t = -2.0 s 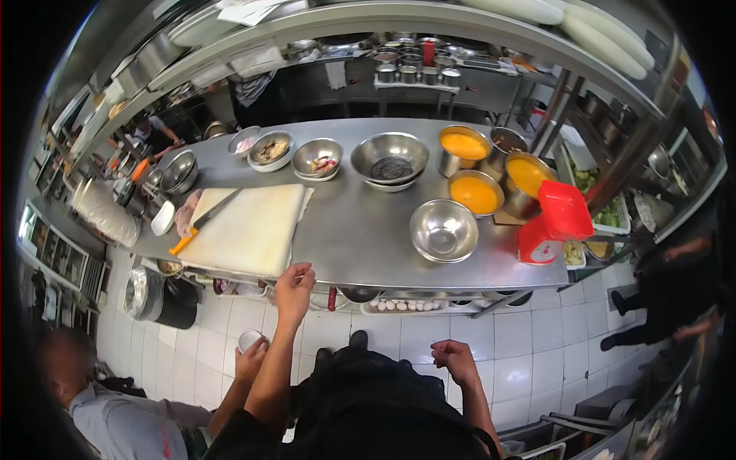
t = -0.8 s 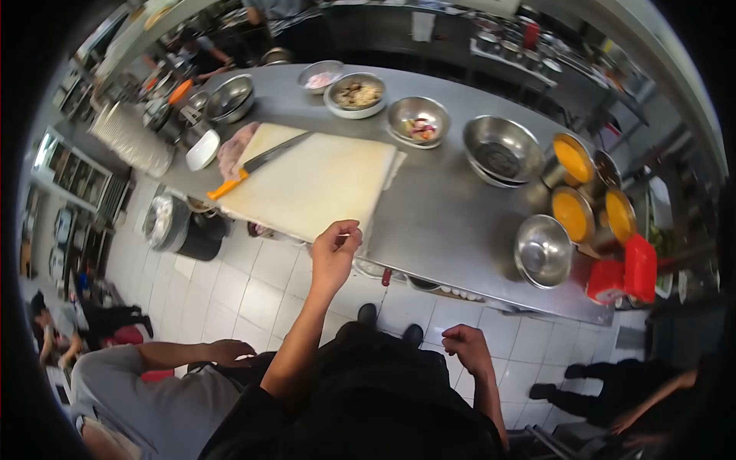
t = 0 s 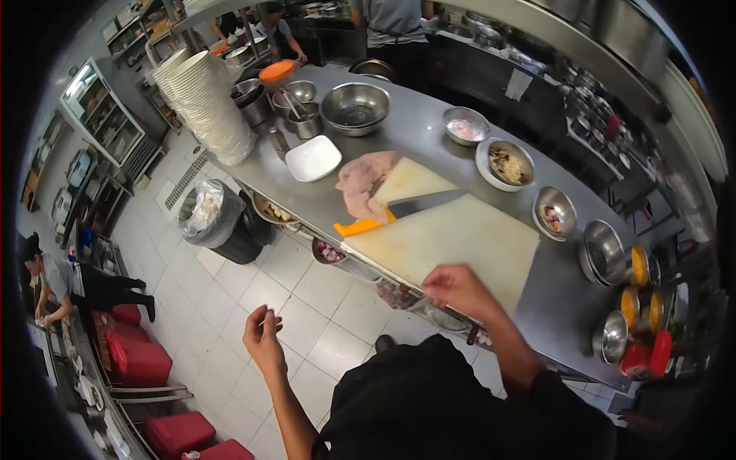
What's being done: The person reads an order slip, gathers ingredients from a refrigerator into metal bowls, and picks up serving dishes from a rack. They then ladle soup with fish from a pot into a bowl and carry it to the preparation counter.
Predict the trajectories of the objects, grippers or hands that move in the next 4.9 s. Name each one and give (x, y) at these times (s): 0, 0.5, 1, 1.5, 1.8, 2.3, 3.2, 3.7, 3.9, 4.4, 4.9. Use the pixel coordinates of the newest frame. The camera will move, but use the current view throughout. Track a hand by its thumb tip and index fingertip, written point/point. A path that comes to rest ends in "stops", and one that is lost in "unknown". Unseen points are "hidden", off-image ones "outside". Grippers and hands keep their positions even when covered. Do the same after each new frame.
white paper order slip: hidden hidden hidden hidden (77, 204) (77, 204) (122, 164) (135, 169) (136, 164) stops
left hand: (270, 313)/(268, 307) (186, 320)/(186, 318) (166, 351)/(166, 353) (105, 294)/(109, 295) (91, 241)/(102, 237) (97, 191)/(113, 197) (137, 167)/(139, 163) (150, 195)/(154, 199) (152, 188)/(159, 191) (155, 172)/(163, 174) (161, 172)/(168, 173)
right hand: (427, 291)/(425, 287) (281, 262)/(280, 260) (167, 249)/(168, 249) (152, 241)/(153, 240) (164, 225)/(166, 223) (172, 206)/(176, 204) (177, 206)/(183, 206) (160, 178)/(166, 175) (163, 176)/(165, 179) stops

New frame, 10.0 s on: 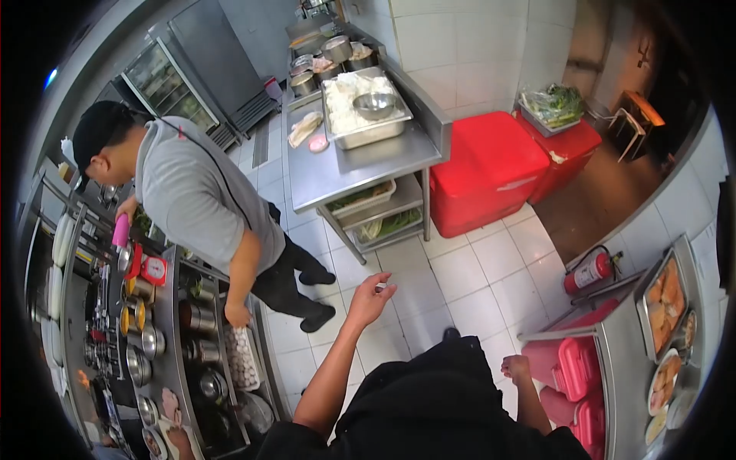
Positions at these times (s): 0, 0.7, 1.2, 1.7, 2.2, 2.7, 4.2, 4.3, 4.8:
left hand: (393, 287)/(388, 274) (286, 175)/(286, 174) (290, 164)/(290, 165) (265, 172)/(266, 174) (275, 185)/(276, 188) (290, 206)/(291, 209) (278, 221)/(277, 224) (279, 215)/(279, 219) (250, 88)/(251, 89)
right hand: (505, 360)/(504, 360) (366, 194)/(367, 191) (359, 190)/(364, 185) (359, 189)/(365, 184) (357, 185)/(364, 184) (354, 182)/(362, 183) (359, 188)/(364, 185) (346, 187)/(353, 186) (274, 118)/(277, 118)

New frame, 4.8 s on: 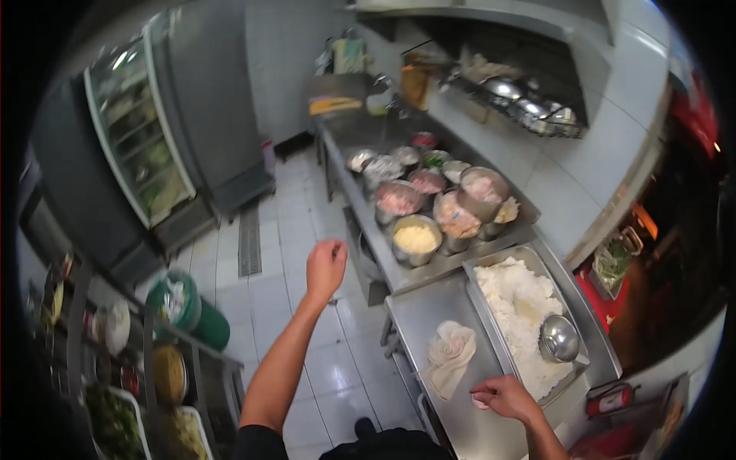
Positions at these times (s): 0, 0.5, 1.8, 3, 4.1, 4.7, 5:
white tofu piece: hidden hidden (361, 156) (317, 136) (192, 151) (149, 168) (145, 167)
glass refrigerator door: (138, 129) (138, 129) (138, 129) (138, 129) (147, 129) (119, 135) (112, 135)
left hand: (344, 252)/(343, 251) (445, 87)/(444, 79) (307, 146)/(307, 147) (165, 123)/(161, 123) (158, 92)/(157, 91) (137, 105)/(137, 102) (138, 106)/(137, 103)
right hand: (476, 398)/(475, 394) (432, 330)/(431, 327) (363, 160)/(367, 158) (324, 136)/(323, 138) (194, 152)/(194, 155) (151, 167)/(151, 172) (159, 174)/(159, 177)

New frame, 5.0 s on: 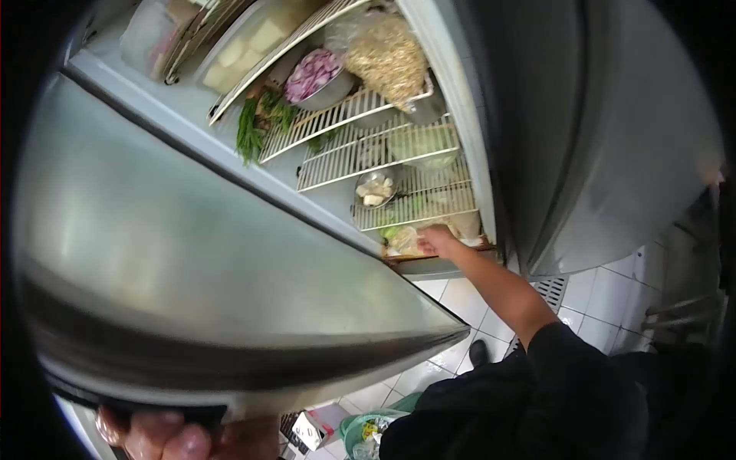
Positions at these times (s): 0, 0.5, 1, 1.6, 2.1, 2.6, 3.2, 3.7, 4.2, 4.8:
glass refrigerator door: (201, 247) (374, 150) (394, 205) hidden hidden hidden hidden hidden hidden hidden
left hand: (207, 457)/(169, 425) (485, 324)/(465, 314) outside unknown
right hand: (417, 229)/(418, 232) (479, 298)/(478, 300) (467, 233)/(467, 224) (435, 453)/(432, 447) outside outside outside outside unknown

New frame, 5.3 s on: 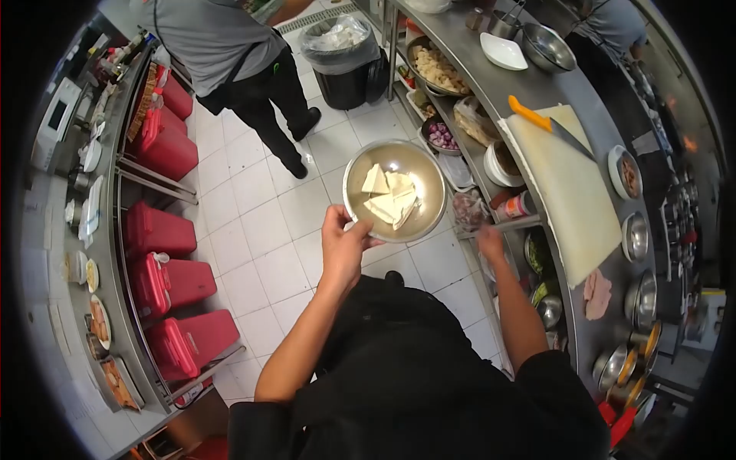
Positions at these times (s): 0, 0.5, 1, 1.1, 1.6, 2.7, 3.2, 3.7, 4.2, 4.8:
metal bowl with tofu: (394, 191) (400, 84) (411, 98) (416, 109) (430, 116) (428, 119) (422, 118) (419, 124) (425, 125) (437, 122)
clear plastic bag of fried pieces: (474, 118) (474, 118) (482, 132) (483, 136) (485, 141) (465, 114) (465, 114) (474, 129) stops
handful of pale yellow fried pieces: hidden hidden hidden hidden hidden (450, 129) (439, 119) (433, 126) (440, 127) (450, 123)
left hand: (368, 220)/(358, 215) (388, 103)/(382, 100) (396, 113)/(392, 111) (401, 122)/(397, 120) (415, 130)/(411, 126) (414, 132)/(410, 129) (406, 130)/(402, 128) (402, 135)/(397, 132) (407, 136)/(403, 133) (420, 135)/(418, 132)
right hand: (479, 235)/(479, 233) (486, 141)/(493, 141) (492, 118)/(498, 116) (491, 118)/(495, 116) (490, 119)/(493, 117) (445, 128)/(450, 125) (469, 118)/(473, 118) (472, 120)/(484, 113) (481, 135)/(486, 126) (508, 123)/(512, 120)

